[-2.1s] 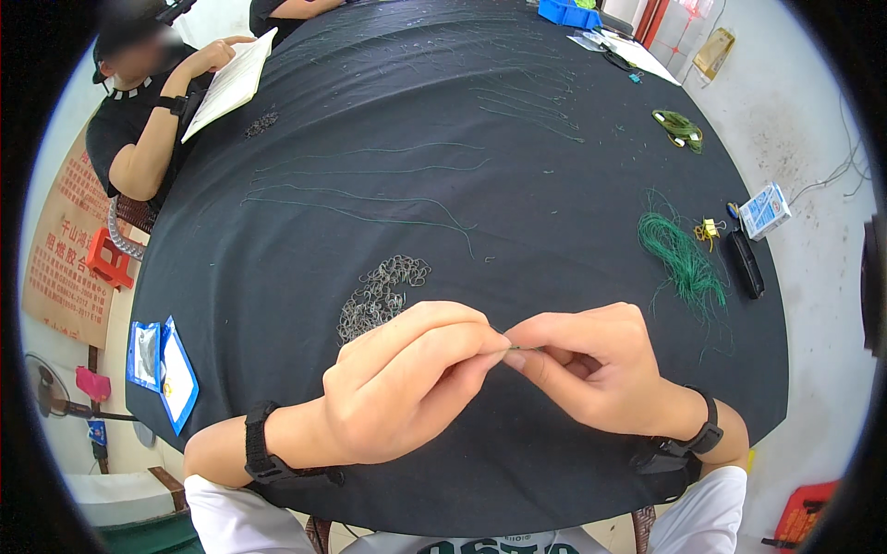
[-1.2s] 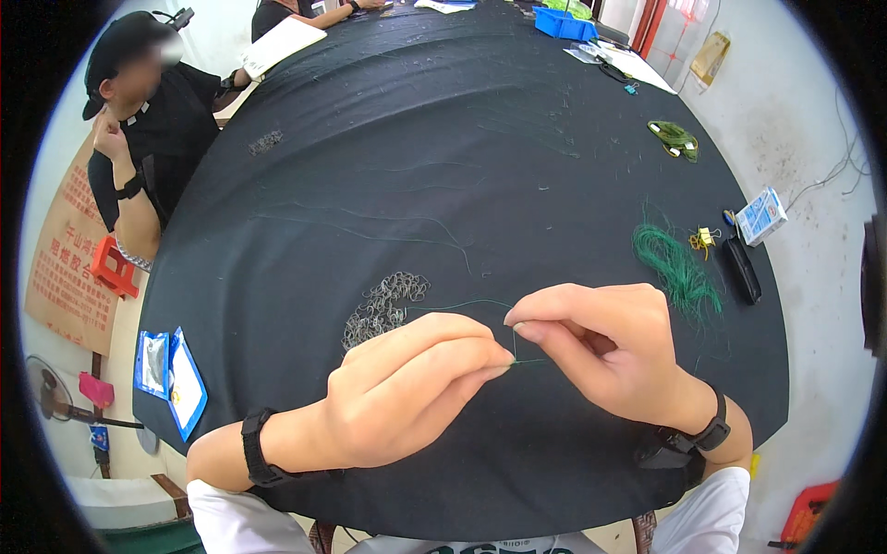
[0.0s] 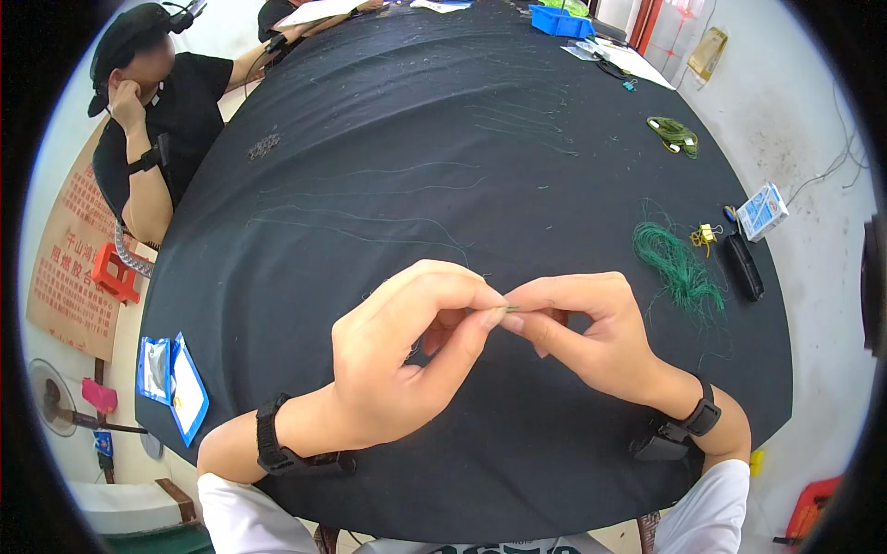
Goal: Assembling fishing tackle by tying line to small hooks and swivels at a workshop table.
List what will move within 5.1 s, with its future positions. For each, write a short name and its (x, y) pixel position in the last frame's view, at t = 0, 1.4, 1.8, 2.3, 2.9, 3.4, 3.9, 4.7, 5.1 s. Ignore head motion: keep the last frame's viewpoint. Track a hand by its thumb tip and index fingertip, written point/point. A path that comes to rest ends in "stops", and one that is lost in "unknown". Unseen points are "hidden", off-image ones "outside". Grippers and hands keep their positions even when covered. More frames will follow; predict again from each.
green fishing line strand: (514, 309) (520, 320) (555, 285) (526, 306) (512, 339) (530, 305) (513, 315) (523, 303) (528, 293)
small metal fishing hook: (504, 309) (512, 321) (524, 337) (526, 349) (504, 338) (507, 309) (509, 313) (516, 305) (521, 293)
left hand: (481, 315)/(487, 303) (485, 323)/(496, 308) (490, 335)/(507, 327) (496, 344)/(510, 337) (491, 330)/(502, 321) (483, 312)/(493, 304) (492, 319)/(497, 306) (495, 314)/(504, 293) (493, 322)/(503, 311)
right hand: (511, 321)/(501, 311) (506, 357)/(500, 345) (553, 345)/(547, 321) (543, 314)/(539, 304) (505, 346)/(492, 368) (557, 254)/(528, 266) (522, 317)/(513, 318) (541, 302)/(523, 310) (548, 288)/(525, 298)

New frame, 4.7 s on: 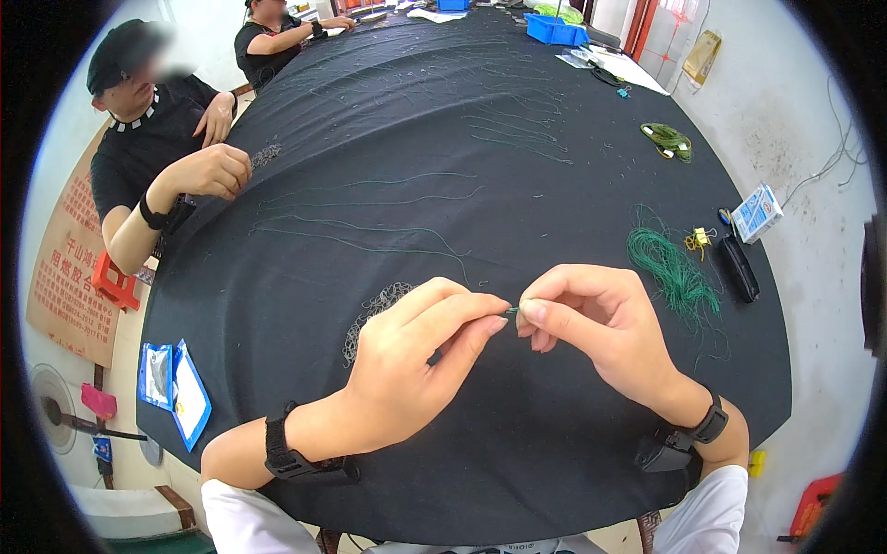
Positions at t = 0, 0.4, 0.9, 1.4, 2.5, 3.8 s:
green fishing line strand: (517, 309) (521, 299) (514, 280) (505, 321) (507, 311) (570, 253)
small metal fishing hook: (510, 310) (515, 299) (505, 318) (504, 324) (498, 319) (495, 326)
left hand: (490, 320)/(498, 299) (488, 327)/(498, 317) (461, 305)/(482, 270) (496, 336)/(491, 323) (483, 323)/(481, 322) (487, 329)/(486, 330)
right hand: (534, 307)/(517, 316) (540, 294)/(519, 304) (525, 316)/(509, 324) (516, 328)/(504, 329) (527, 302)/(519, 315) (678, 164)/(661, 161)

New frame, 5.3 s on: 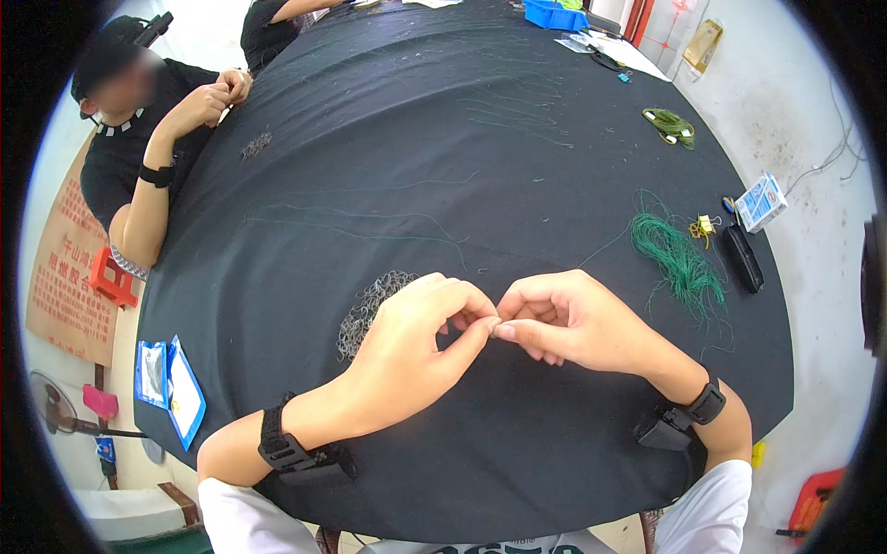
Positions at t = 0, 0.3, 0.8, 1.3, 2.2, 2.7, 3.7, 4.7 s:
small metal fishing hook: (496, 324) (496, 317) (492, 315) stops
left hand: (486, 324)/(486, 318) (483, 320)/(483, 314) (476, 318)/(479, 311) (473, 313)/(483, 300) (472, 317)/(479, 309) (468, 312)/(475, 307) (471, 312)/(480, 306) (476, 312)/(481, 302)
right hand: (502, 327)/(504, 337) (505, 315)/(502, 327) (500, 305)/(494, 320) (508, 302)/(499, 313) (509, 308)/(503, 321) (507, 321)/(496, 330) (518, 317)/(495, 315) (518, 309)/(510, 308)

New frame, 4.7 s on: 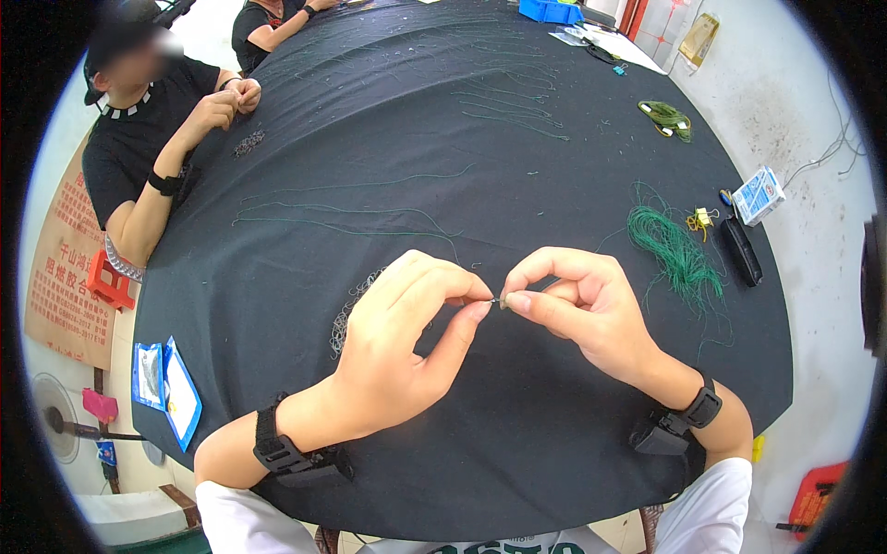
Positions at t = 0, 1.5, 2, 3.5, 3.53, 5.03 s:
green fishing line strand: (599, 247) (429, 208) (349, 160) hidden hidden hidden
small metal fishing hook: (493, 301) (332, 200) (252, 186) hidden hidden hidden
left hand: (475, 304)/(479, 294) (326, 200)/(327, 202) (246, 187)/(248, 189) outside outside (380, 547)/(389, 539)
right hand: (518, 301)/(509, 300) (542, 208)/(543, 213) (460, 145)/(465, 146) (659, 172)/(654, 164) (667, 181)/(662, 173) (661, 240)/(653, 237)

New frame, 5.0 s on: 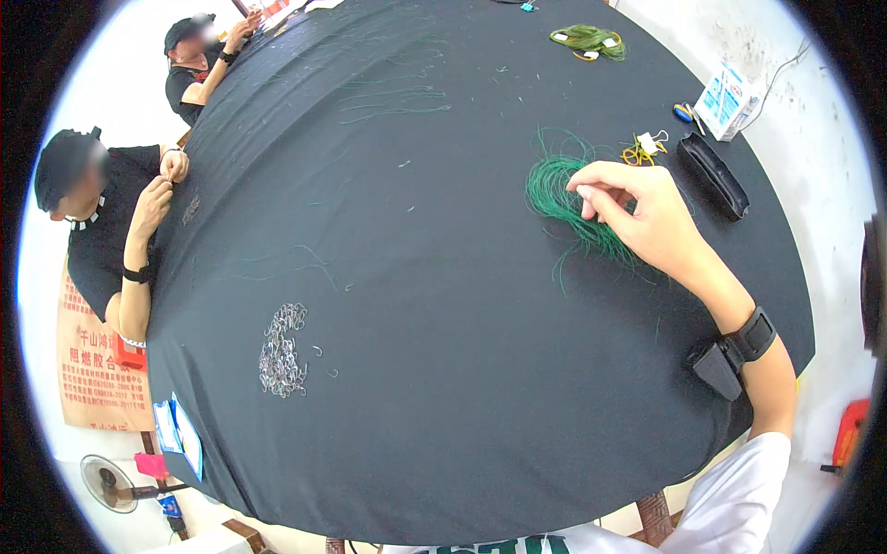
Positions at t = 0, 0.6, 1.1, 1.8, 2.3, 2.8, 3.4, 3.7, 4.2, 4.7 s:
green fishing line strand: hidden hidden hidden hidden hidden hidden hidden (447, 256) (393, 308) (415, 308)
left hand: (370, 545)/(380, 537) (371, 547)/(378, 542) outside/(391, 550) (375, 544)/(377, 542) (367, 553)/(367, 553) outside outside outside (329, 490)/(316, 488) (296, 351)/(295, 336)
right hand: (587, 190)/(579, 187) (596, 190)/(585, 185) (578, 235)/(570, 216) (619, 188)/(610, 170) (623, 187)/(614, 169) (591, 241)/(591, 225) (582, 198)/(583, 190) (415, 285)/(415, 275) (353, 336)/(357, 333) (361, 321)/(364, 321)

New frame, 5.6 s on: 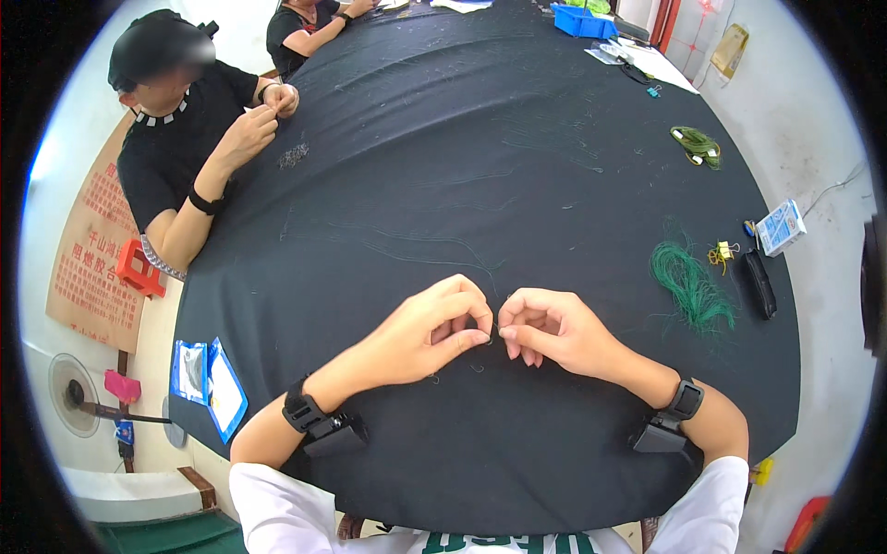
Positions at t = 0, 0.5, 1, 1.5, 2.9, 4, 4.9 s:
left hand: (481, 338)/(482, 331) (494, 340)/(499, 338) (486, 346)/(492, 333) (486, 349)/(491, 337) (482, 350)/(485, 339) unknown
right hand: (504, 331)/(505, 333) (509, 339)/(500, 347) (510, 337)/(502, 345) (506, 349)/(500, 345) (503, 341)/(495, 350) stops

